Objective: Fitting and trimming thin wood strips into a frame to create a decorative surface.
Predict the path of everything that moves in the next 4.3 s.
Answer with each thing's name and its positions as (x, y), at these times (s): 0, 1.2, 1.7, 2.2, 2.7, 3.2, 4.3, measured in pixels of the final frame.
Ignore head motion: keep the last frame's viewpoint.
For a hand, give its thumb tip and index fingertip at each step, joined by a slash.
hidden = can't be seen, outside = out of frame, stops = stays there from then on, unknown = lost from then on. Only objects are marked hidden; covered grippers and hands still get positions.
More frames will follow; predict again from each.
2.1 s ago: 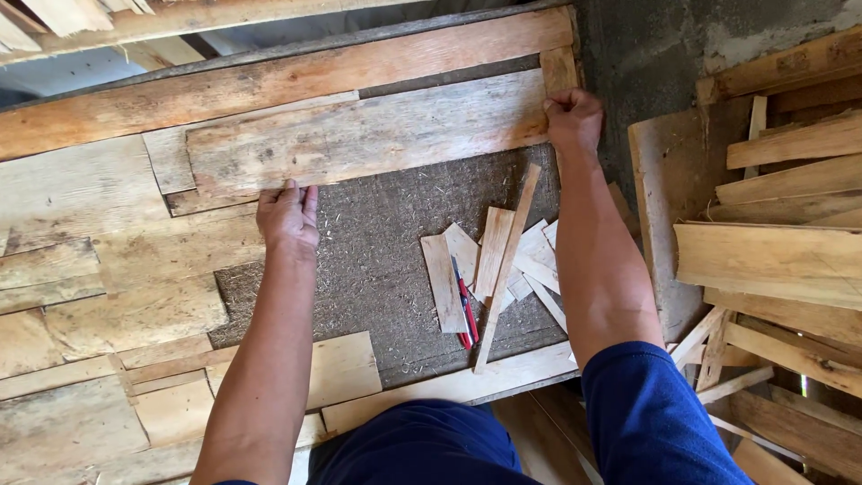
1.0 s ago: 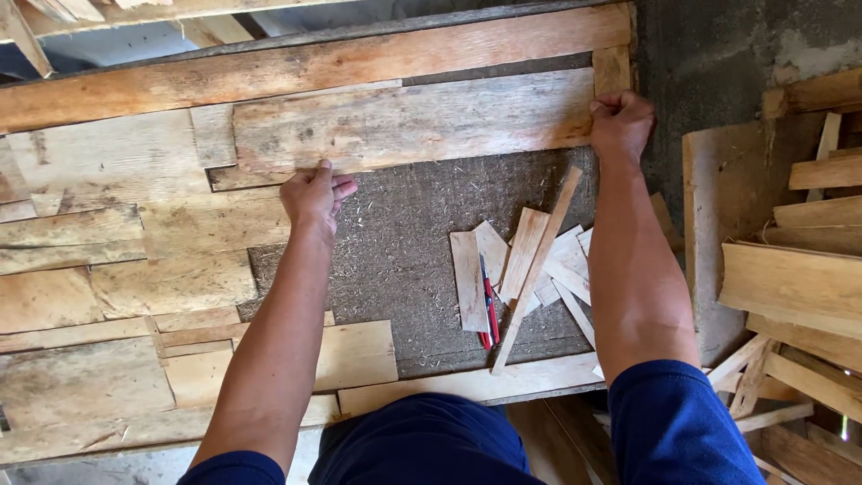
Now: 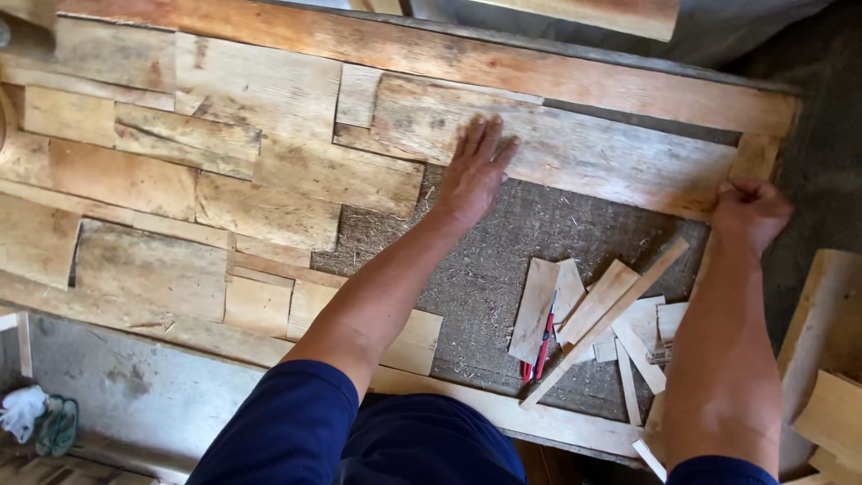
long wide pale wood veneer strip: (550, 145) (503, 137) (499, 133) (501, 133) (501, 135) (506, 136) (530, 133)
left hand: (500, 170)/(518, 137) (340, 123)/(326, 86) (342, 122)/(327, 80) (342, 123)/(329, 83) (335, 122)/(328, 84) (299, 115)/(299, 74) (486, 152)/(508, 125)
right hand: (725, 188)/(733, 185) (516, 207)/(539, 110) (501, 192)/(526, 102) (505, 188)/(523, 102) (500, 189)/(521, 104) (508, 195)/(538, 104) (579, 331)/(609, 333)

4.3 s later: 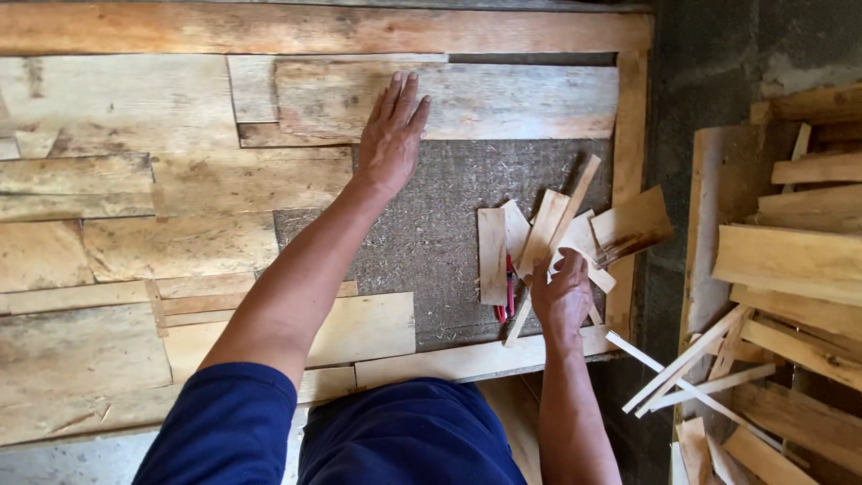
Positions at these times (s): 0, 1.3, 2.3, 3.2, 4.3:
long wide pale wood veneer strip: (447, 101) (458, 98) (458, 103) (464, 113) (461, 114)
left hand: (412, 128)/(426, 99) (285, 122)/(282, 119) (292, 119)/(292, 114) (294, 134)/(297, 129) (309, 136)/(293, 135)
right hand: (539, 260)/(562, 253) (605, 115)/(620, 94) (599, 119)/(615, 98) (600, 133)/(611, 117) (473, 107)/(461, 74)

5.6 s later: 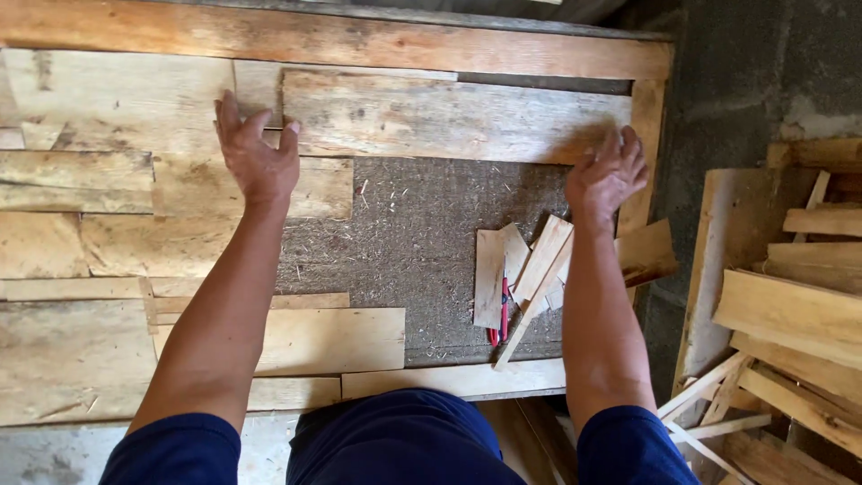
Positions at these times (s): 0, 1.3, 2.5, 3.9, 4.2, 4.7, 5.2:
red utility knife: (505, 307) (505, 307) (493, 297) (637, 128) (638, 125) (636, 118) (624, 138)
left hand: (298, 128)/(278, 120) (417, 135)/(435, 121) (431, 148)/(434, 129) (273, 138)/(275, 127) (281, 141)/(279, 135) (272, 147)/(273, 140) (250, 155)/(241, 125)
right hand: (594, 148)/(610, 125) (592, 158)/(613, 135) (490, 332)/(507, 298) (624, 143)/(626, 140) (624, 140)/(626, 134) (621, 135)/(623, 135) (619, 155)/(622, 143)

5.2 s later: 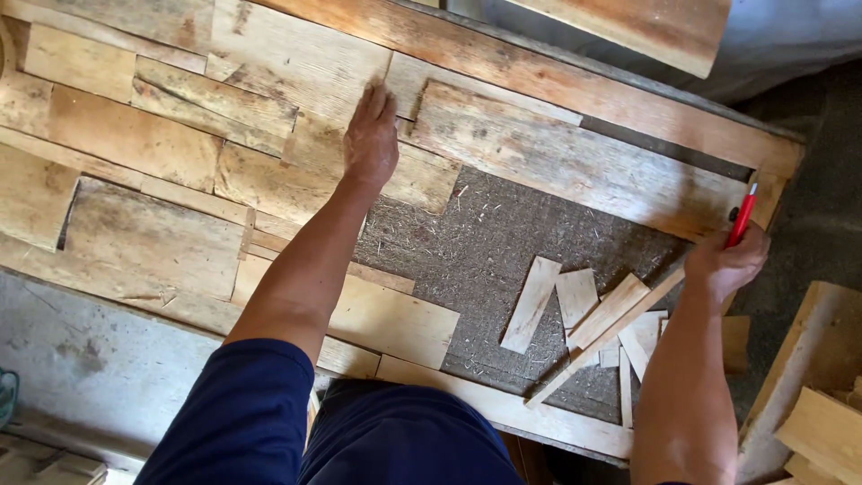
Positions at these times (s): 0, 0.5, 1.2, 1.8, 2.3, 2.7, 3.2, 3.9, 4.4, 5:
red utility knife: (742, 217) (645, 210) (591, 198) (578, 159) (577, 155) (577, 155) (574, 153) (575, 164) (571, 173) (566, 188)
left hand: (388, 121)/(391, 93) (374, 103)/(383, 97) (533, 170)/(557, 152) (535, 172)/(555, 152) (531, 170)/(554, 152) (530, 171)/(556, 149) (532, 171)/(561, 147) (534, 167)/(561, 147) (524, 168)/(562, 146) (524, 167)/(562, 145)
right hand: (731, 231)/(739, 221) (643, 221)/(641, 209) (587, 223)/(615, 193) (566, 201)/(590, 152) (564, 205)/(589, 152) (559, 203)/(588, 151) (566, 193)/(582, 157) (569, 195)/(584, 157) (570, 209)/(582, 169) (566, 222)/(576, 185)

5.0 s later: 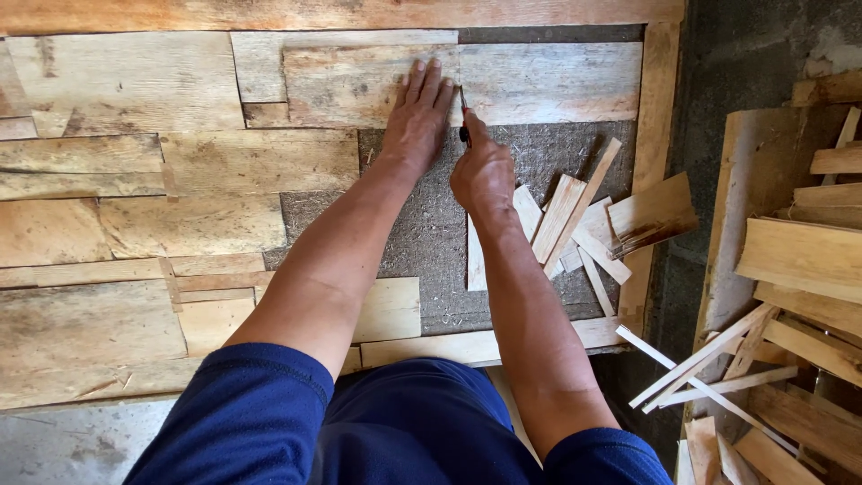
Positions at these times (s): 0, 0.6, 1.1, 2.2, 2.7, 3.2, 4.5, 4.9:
red utility knife: (466, 119) (465, 137) (462, 146) (472, 124) (462, 80) (462, 75) (466, 161) (479, 138)
left hand: (422, 113)/(450, 77) (448, 102)/(448, 72) (452, 109)/(444, 73) (431, 104)/(447, 79) (440, 105)/(446, 82) (434, 105)/(447, 81) (439, 117)/(447, 77) (434, 104)/(447, 77)
right hand: (478, 153)/(475, 112) (480, 172)/(474, 131) (480, 180)/(471, 140) (485, 152)/(485, 114) (471, 115)/(473, 71) (468, 115)/(469, 72) (484, 186)/(474, 150) (488, 166)/(488, 132)

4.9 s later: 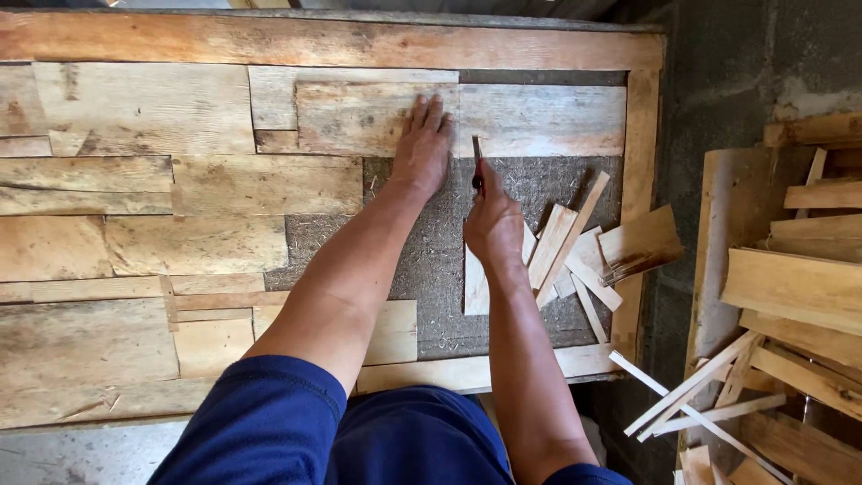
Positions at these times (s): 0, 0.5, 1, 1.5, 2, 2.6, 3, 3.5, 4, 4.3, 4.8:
red utility knife: (478, 171) (463, 120) (462, 115) (462, 137) (463, 174) (472, 147) (462, 119) (462, 115) (461, 129) (466, 150) (477, 232)
right hand: (487, 198)/(486, 166) (467, 147)/(472, 113) (461, 156)/(472, 111) (470, 161)/(466, 130) (473, 202)/(466, 167) (479, 171)/(481, 138) (466, 145)/(472, 110) (466, 143)/(471, 109) (468, 151)/(465, 119) (474, 170)/(468, 139) (485, 239)/(487, 218)

